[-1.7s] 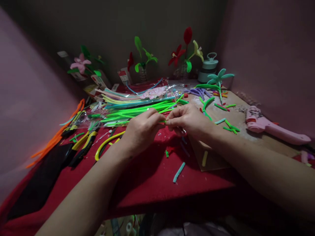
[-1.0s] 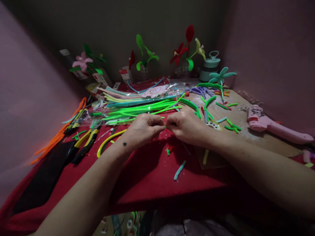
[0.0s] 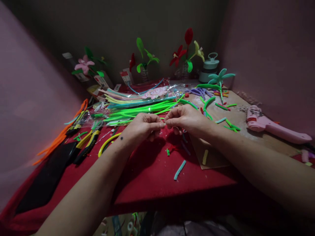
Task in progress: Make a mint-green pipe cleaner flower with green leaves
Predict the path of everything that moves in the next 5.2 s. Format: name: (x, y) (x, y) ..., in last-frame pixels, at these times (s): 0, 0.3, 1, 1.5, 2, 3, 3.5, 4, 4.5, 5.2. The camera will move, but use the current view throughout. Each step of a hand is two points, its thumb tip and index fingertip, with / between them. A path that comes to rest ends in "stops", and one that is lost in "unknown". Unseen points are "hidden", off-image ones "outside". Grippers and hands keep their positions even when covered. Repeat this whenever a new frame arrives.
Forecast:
left hand: (168, 126)/(164, 131) (164, 119)/(160, 124) (167, 118)/(165, 121) (169, 121)/(167, 124) (169, 121)/(167, 123) (169, 119)/(166, 123) (170, 120)/(167, 127) (170, 122)/(166, 127) (170, 123)/(169, 127) (164, 120)/(161, 121)
right hand: (166, 125)/(166, 125) (170, 109)/(168, 114) (164, 116)/(165, 118) (164, 114)/(167, 116) (165, 115)/(166, 116) (166, 112)/(168, 114) (164, 114)/(167, 116) (165, 116)/(168, 118) (166, 118)/(169, 118) (182, 90)/(181, 97)

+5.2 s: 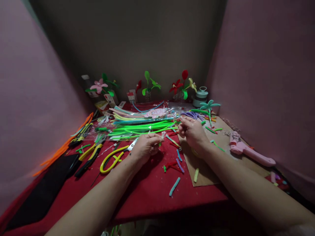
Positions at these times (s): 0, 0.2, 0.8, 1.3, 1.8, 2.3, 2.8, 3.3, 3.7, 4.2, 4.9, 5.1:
pink stamen bundle with green stem: (162, 137) (160, 136) (161, 137) (165, 139) (203, 138) (188, 128) (178, 140) (173, 138) (173, 138) (168, 132) (161, 133) (161, 132)
yellow spool of clear thread: (203, 148) (203, 148) (199, 151) (201, 155) (207, 157) (216, 152) (188, 149) (189, 149) (186, 151) (182, 144) (173, 145) (175, 146)
left hand: (164, 140)/(161, 141) (163, 138)/(160, 139) (164, 138)/(160, 140) (167, 141)/(165, 144) (207, 141)/(205, 142) (192, 127)/(191, 128) (179, 143)/(181, 145) (175, 141)/(175, 140) (177, 139)/(178, 139) (169, 134)/(172, 131) (163, 134)/(165, 132) (163, 134)/(165, 131)
right hand: (179, 118)/(179, 122) (180, 118)/(182, 121) (198, 151)/(202, 146) (201, 160)/(203, 160) (208, 162)/(210, 164) (221, 158)/(221, 158) (193, 154)/(195, 154) (192, 155)/(194, 154) (187, 153)/(188, 150) (178, 138)/(171, 133) (169, 138)/(169, 138) (171, 136)/(171, 137)

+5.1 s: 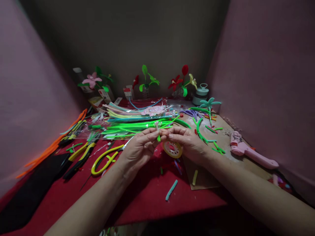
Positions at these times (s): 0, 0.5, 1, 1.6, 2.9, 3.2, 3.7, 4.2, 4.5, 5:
pink stamen bundle with green stem: (158, 131) (157, 131) (165, 136) (165, 137) (166, 139) (166, 138) (168, 142) (169, 138) (170, 137) (171, 134)
yellow spool of clear thread: (173, 147) (179, 148) (178, 151) (178, 152) (177, 154) (177, 152) (175, 155) (177, 152) (177, 153) (176, 154)
left hand: (160, 133)/(162, 130) (159, 133)/(162, 133) (165, 138)/(167, 140) (168, 139)/(168, 143) (167, 142)/(163, 145) (168, 141)/(164, 146) (169, 149)/(166, 151) (167, 142)/(167, 144) (167, 144)/(168, 141) (167, 146)/(169, 139)
right hand: (168, 137)/(169, 137) (170, 136)/(172, 139) (168, 139)/(170, 143) (166, 140)/(170, 145) (167, 143)/(168, 142) (168, 143)/(170, 140) (167, 150)/(167, 143) (169, 141)/(172, 139) (169, 138)/(171, 137) (168, 139)/(171, 137)

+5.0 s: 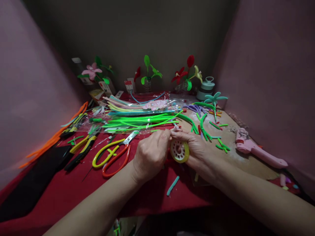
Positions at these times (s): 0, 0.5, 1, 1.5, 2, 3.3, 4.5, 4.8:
left hand: (169, 141)/(172, 134) (167, 136)/(168, 137) (170, 133)/(169, 137) (171, 134)/(169, 138) (171, 135)/(172, 136) (168, 138)/(169, 137) (168, 139)/(171, 139) (167, 134)/(169, 141)

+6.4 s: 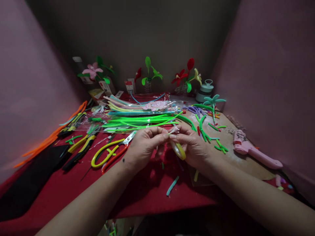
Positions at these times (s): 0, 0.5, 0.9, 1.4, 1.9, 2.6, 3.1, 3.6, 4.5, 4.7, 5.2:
right hand: (171, 137)/(175, 133) (171, 136)/(174, 132) (167, 140)/(170, 135) (169, 137)/(167, 132) (169, 137)/(171, 134) (170, 136)/(170, 134) (170, 134)/(169, 131) (169, 137)/(170, 134) (169, 135)/(168, 132) (169, 140)/(167, 131) (168, 137)/(168, 133)

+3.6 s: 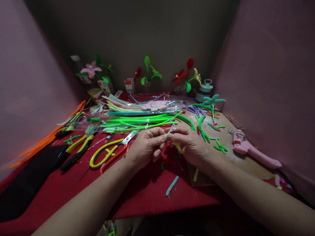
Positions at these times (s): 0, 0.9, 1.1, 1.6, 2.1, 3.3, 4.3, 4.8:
left hand: (170, 135)/(166, 140) (171, 134)/(168, 140) (169, 133)/(168, 139) (168, 133)/(166, 139) (168, 134)/(166, 143) (169, 133)/(169, 144) (166, 143)/(165, 150) (166, 141)/(163, 148)

